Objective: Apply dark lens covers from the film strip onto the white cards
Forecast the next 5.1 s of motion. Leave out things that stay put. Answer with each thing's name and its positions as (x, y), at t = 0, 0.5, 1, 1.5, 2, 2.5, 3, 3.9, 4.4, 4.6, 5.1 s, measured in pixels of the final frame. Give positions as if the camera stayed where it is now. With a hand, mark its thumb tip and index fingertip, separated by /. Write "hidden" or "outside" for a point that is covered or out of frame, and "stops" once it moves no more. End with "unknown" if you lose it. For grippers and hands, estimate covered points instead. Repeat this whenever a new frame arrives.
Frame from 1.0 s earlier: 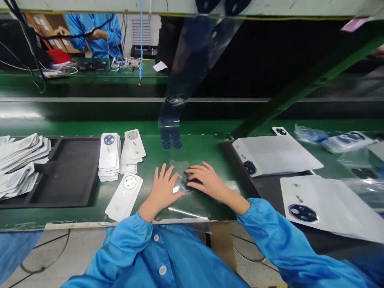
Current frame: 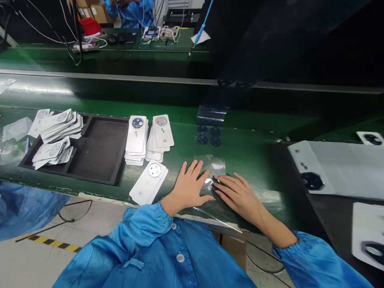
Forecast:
dark round lens cover: (214, 185) (212, 185) (221, 190) (184, 178) (161, 168) (154, 172) (153, 173) (154, 173) (157, 175) (158, 175) (136, 124)
white phone-shaped card: (149, 182) (149, 182) (149, 182) (149, 182) (151, 179) (151, 182) (151, 182) (151, 181) (152, 181) (154, 183) (136, 134)
right hand: (219, 190)/(212, 186) (217, 189)/(212, 178) (232, 191)/(222, 188) (192, 178)/(190, 172) (163, 164)/(166, 169) (156, 167)/(157, 169) (156, 168)/(156, 169) (157, 169)/(157, 170) (157, 166)/(160, 167) (165, 155)/(164, 156) (148, 132)/(160, 114)

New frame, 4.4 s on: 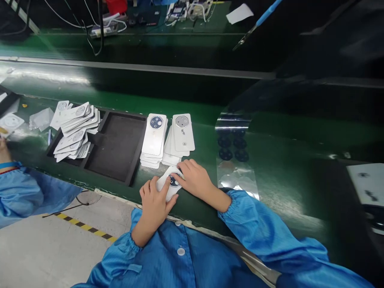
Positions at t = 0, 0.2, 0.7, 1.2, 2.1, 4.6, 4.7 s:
dark round lens cover: (174, 180) (175, 181) (155, 124) stops
white phone-shaped card: (168, 186) (170, 188) (154, 134) (154, 138) stops
clear film strip with lens covers: (232, 142) (232, 142) (232, 142) (231, 139) (237, 138) (265, 129) (256, 141)
left hand: (173, 193)/(170, 178) (170, 194)/(164, 177) (162, 133)/(141, 123) (171, 215)/(175, 199) (222, 196)/(232, 193) (268, 179)/(269, 163) (266, 209)/(268, 194)
right hand: (175, 171)/(178, 171) (184, 160)/(182, 160) (167, 131)/(182, 112) (239, 141)/(232, 136) (223, 155)/(226, 146) unknown

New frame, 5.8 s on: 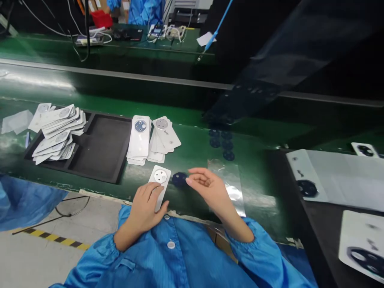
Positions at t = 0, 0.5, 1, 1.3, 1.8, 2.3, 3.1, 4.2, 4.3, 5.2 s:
dark round lens cover: (180, 180) (159, 177) (161, 177) (161, 177) (161, 176) (161, 176) (143, 124) (135, 122) (136, 122) (138, 127)
white phone-shaped card: (157, 186) (159, 188) (158, 188) (157, 188) (157, 187) (156, 186) (139, 135) (135, 133) (135, 133) (140, 141)
stack of white cards without lens covers: (163, 138) (163, 138) (163, 138) (163, 138) (163, 138) (163, 138) (156, 140) (152, 134) (152, 133) (199, 146)
left hand: (166, 200)/(165, 188) (160, 201)/(161, 194) (160, 200)/(161, 193) (160, 200)/(161, 193) (160, 199)/(162, 184) (164, 198)/(164, 182) (138, 152)/(146, 138) (143, 144)/(135, 135) (143, 144)/(135, 136) (151, 161)/(138, 156)
right hand: (185, 178)/(186, 173) (161, 174)/(162, 174) (164, 173)/(163, 174) (164, 173)/(163, 175) (168, 167)/(166, 167) (162, 168)/(163, 169) (153, 134)/(160, 133) (150, 130)/(157, 129) (149, 129)/(155, 128) (130, 114)/(137, 113)

